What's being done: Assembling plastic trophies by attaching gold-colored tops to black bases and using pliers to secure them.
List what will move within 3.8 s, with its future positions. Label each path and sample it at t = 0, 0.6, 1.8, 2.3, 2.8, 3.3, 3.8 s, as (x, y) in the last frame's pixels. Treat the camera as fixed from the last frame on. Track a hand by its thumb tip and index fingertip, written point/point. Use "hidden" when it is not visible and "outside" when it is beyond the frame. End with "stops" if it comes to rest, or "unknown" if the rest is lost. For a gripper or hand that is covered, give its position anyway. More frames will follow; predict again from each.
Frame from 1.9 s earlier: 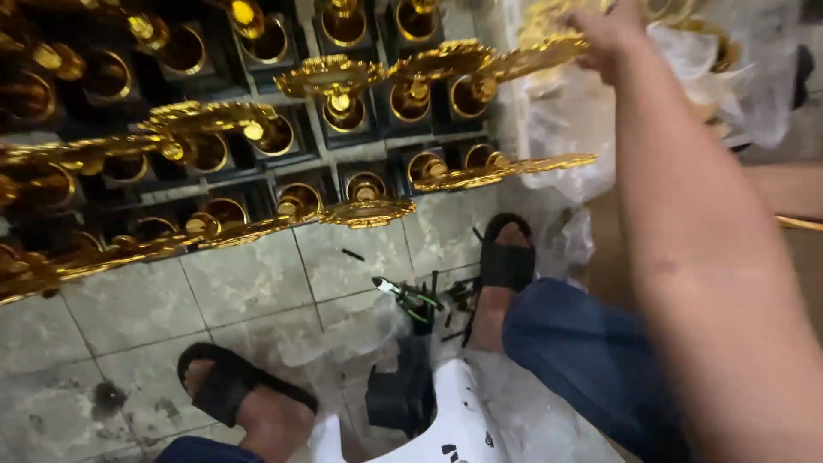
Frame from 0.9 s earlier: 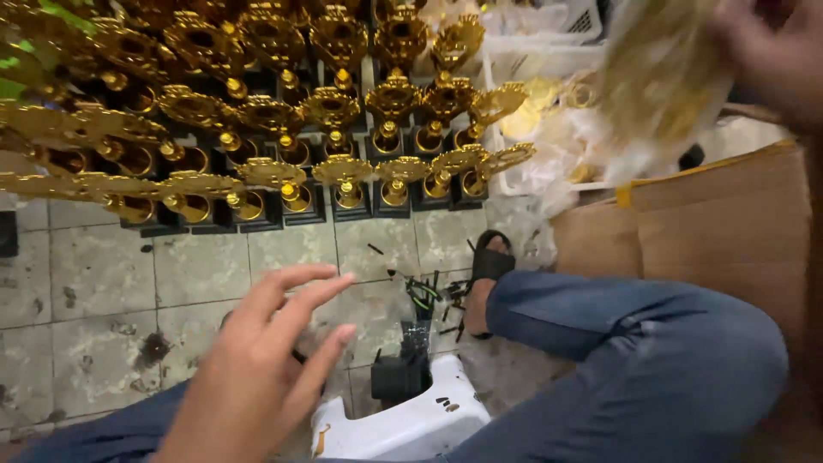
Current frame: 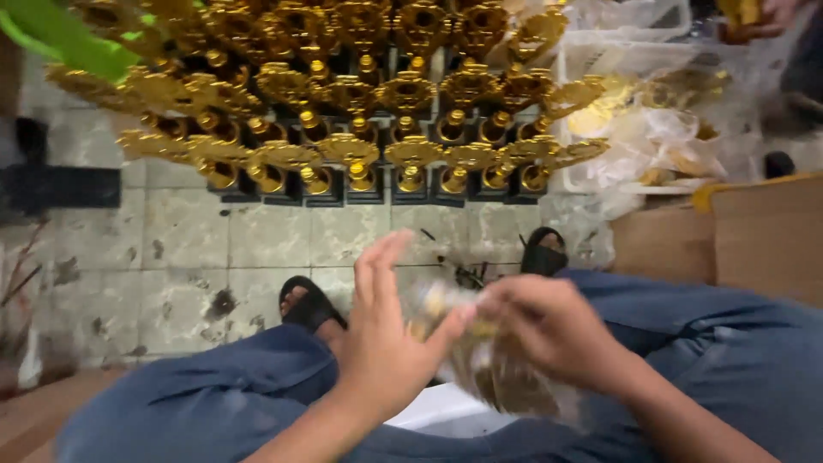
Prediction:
gold winged trophy top: (495, 360) hidden (474, 328) (461, 344) (459, 330) (427, 249) (417, 221)
clear plastic bag: (495, 358) (483, 332) (519, 334) (521, 346) (499, 338) (511, 263) (498, 275)
left hand: (471, 313)/(405, 249) (487, 345)/(468, 333) (423, 346)/(447, 315) (453, 366)/(448, 361) (439, 347)/(453, 321) (405, 285)/(401, 286) (403, 254)/(409, 236)
right hand: (497, 315)/(490, 310) (498, 325)/(489, 341) (523, 326)/(517, 299) (518, 345)/(542, 340) (526, 318)/(537, 315) (563, 260)/(574, 256) (543, 272)/(533, 223)

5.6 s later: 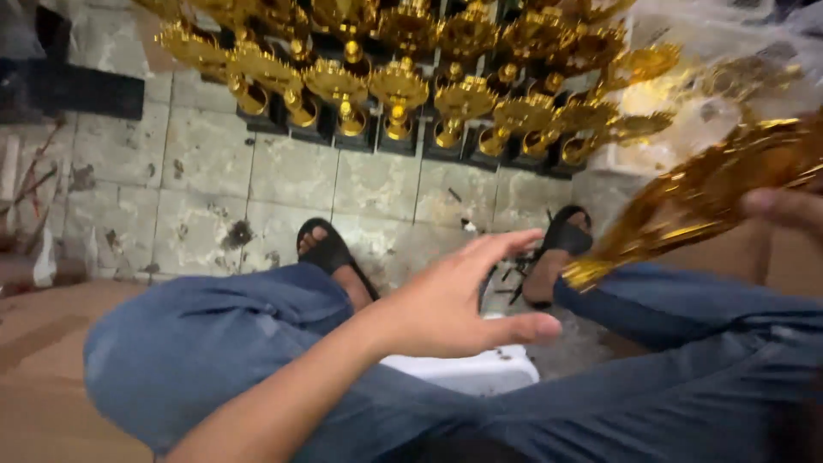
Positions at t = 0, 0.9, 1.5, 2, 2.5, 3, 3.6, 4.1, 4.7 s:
gold winged trophy top: (714, 186) (300, 146) (287, 145) (303, 144) (307, 173) (348, 186) (360, 172) (335, 157) (306, 162)
black threaded rod: hidden hidden (495, 247) (502, 249) (515, 253) (548, 262) (520, 256) (498, 259) (494, 238)
left hand: (546, 319)/(534, 233) (376, 180)/(399, 146) (363, 184)/(386, 144) (348, 169)/(396, 139) (351, 173)/(409, 155) (415, 186)/(414, 153) (437, 188)/(438, 155) (420, 180)/(421, 142) (386, 165)/(391, 138)
right hand: (729, 225)/(724, 182) (488, 258)/(495, 255) (500, 264)/(500, 265) (547, 211)/(549, 212) (603, 249)/(592, 213) (574, 295)/(572, 272) (568, 289)/(567, 284) (554, 303)/(553, 259) (564, 298)/(566, 265)

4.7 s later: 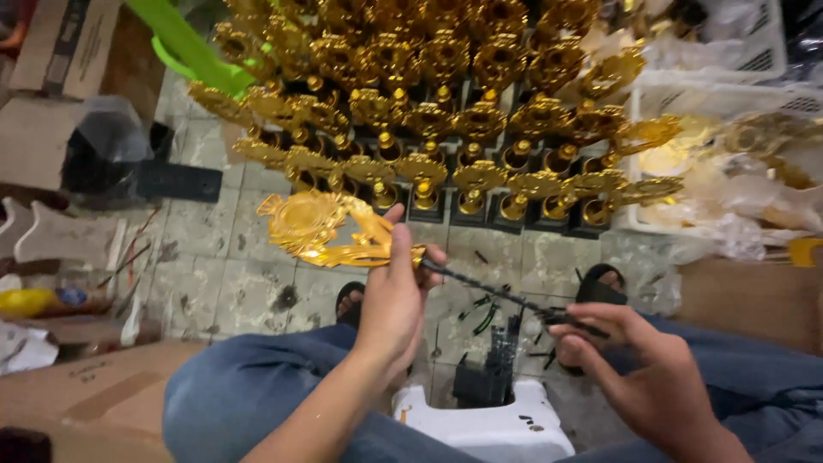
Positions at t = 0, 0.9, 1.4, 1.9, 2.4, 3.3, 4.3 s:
gold winged trophy top: (334, 231) (328, 235) (331, 236) (338, 236) (344, 238) (344, 242) (361, 239)
left hand: (400, 232)/(406, 208) (397, 234)/(397, 209) (399, 235)/(398, 211) (402, 238)/(406, 215) (404, 239)/(412, 218) (406, 240)/(419, 223) (424, 243)/(427, 221)
right hand: (578, 351)/(576, 318) (573, 347)/(575, 313) (574, 341)/(579, 312) (583, 333)/(576, 340) (572, 341)/(576, 323) (570, 349)/(582, 324) (577, 338)/(570, 334)

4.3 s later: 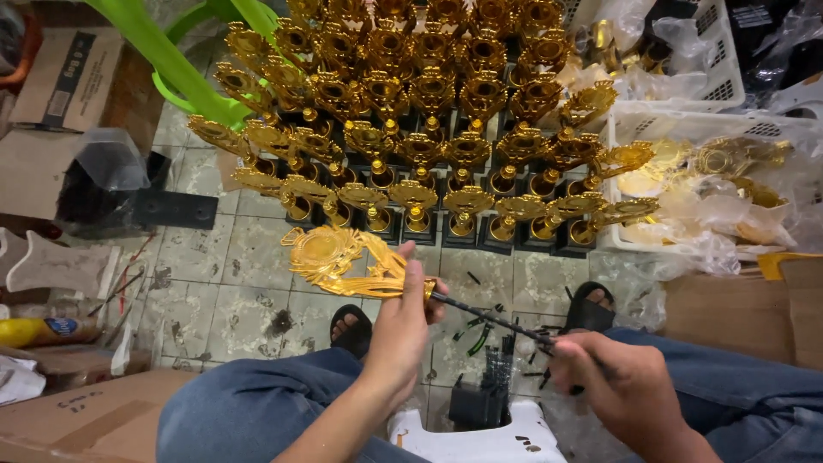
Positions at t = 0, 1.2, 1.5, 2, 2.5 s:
gold winged trophy top: (350, 264) (366, 261) (368, 264) (387, 269) (386, 249)
black threaded rod: (499, 322) (516, 335) (512, 332) (512, 337) (514, 355)
left hand: (411, 267)/(414, 244) (446, 282)/(433, 241) (455, 286)/(438, 240) (480, 302)/(501, 308) (460, 293)/(501, 305)
right hand: (561, 356)/(554, 352) (543, 363)/(540, 358) (537, 360)/(530, 345) (527, 363)/(517, 338) (524, 374)/(513, 384)

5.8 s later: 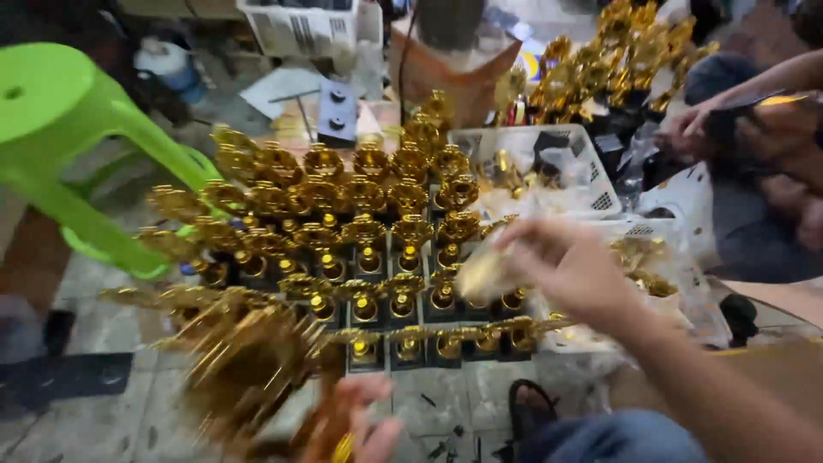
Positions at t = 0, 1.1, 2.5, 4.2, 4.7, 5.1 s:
gold winged trophy top: (257, 373) (318, 369) (391, 383) (252, 401) (215, 418) (172, 442)
black threaded rod: hidden outside hidden (467, 450) (436, 398) (411, 404)
gold cone-shaped trophy stem: (486, 273) (436, 378) (579, 396) hidden (744, 344) (518, 376)
small clear plastic sleeve: (489, 270) (456, 374) (484, 395) hidden hidden hidden
left hand: (393, 427)/(391, 410) (423, 410)/(410, 395) (422, 440)/outside (377, 382)/(394, 391) (349, 387)/(336, 379) (310, 399)/(300, 392)
right hand: (516, 262)/(501, 248) (491, 396)/(490, 382) (571, 361)/(549, 331) outside (807, 379)/(794, 342) (546, 398)/(553, 351)

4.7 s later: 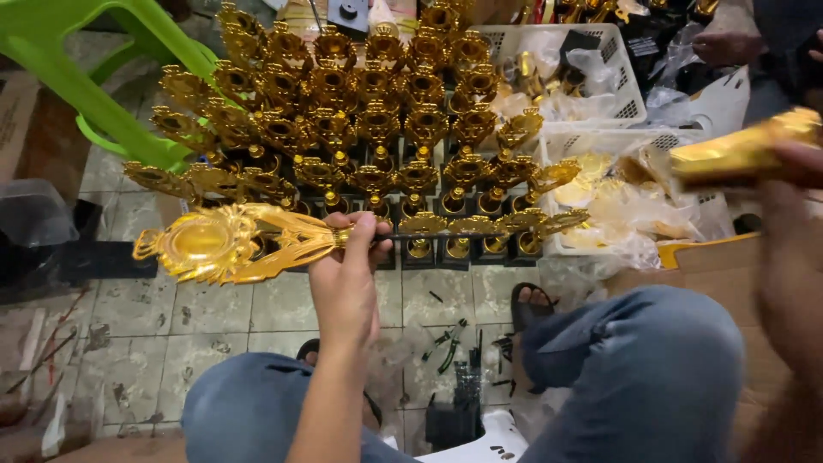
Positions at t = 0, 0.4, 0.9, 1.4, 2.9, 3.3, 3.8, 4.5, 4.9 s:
gold winged trophy top: (238, 242) (201, 255) (196, 254) (261, 246) (240, 329) (294, 285) (416, 218) (387, 212) (378, 202)
black threaded rod: (444, 235) (422, 238) (418, 237) (421, 251) (296, 387) (359, 382) (409, 378) (438, 371) (445, 365)
gold cone-shaped trophy stem: (733, 154) (518, 222) (514, 226) (461, 253) (288, 357) (337, 348) (420, 340) (429, 333) (437, 328)
black trophy base: (450, 424) (450, 424) (450, 424) (450, 424) (437, 411) (425, 370) (471, 290) (485, 268) (486, 263)
left hand: (363, 223)/(349, 220) (327, 231)/(317, 226) (319, 231)/(311, 225) (372, 234)/(398, 242) (248, 315)/(288, 319) (330, 293)/(345, 310) (472, 314)/(435, 306) (462, 295)/(425, 301) (467, 285)/(426, 297)
right hand: (782, 177)/(778, 143) (544, 236)/(552, 198) (539, 239)/(543, 206) (489, 256)/(480, 236) (466, 409)/(463, 379) (460, 350)/(454, 344) (516, 266)/(504, 249) (508, 250)/(499, 224) (522, 242)/(506, 263)

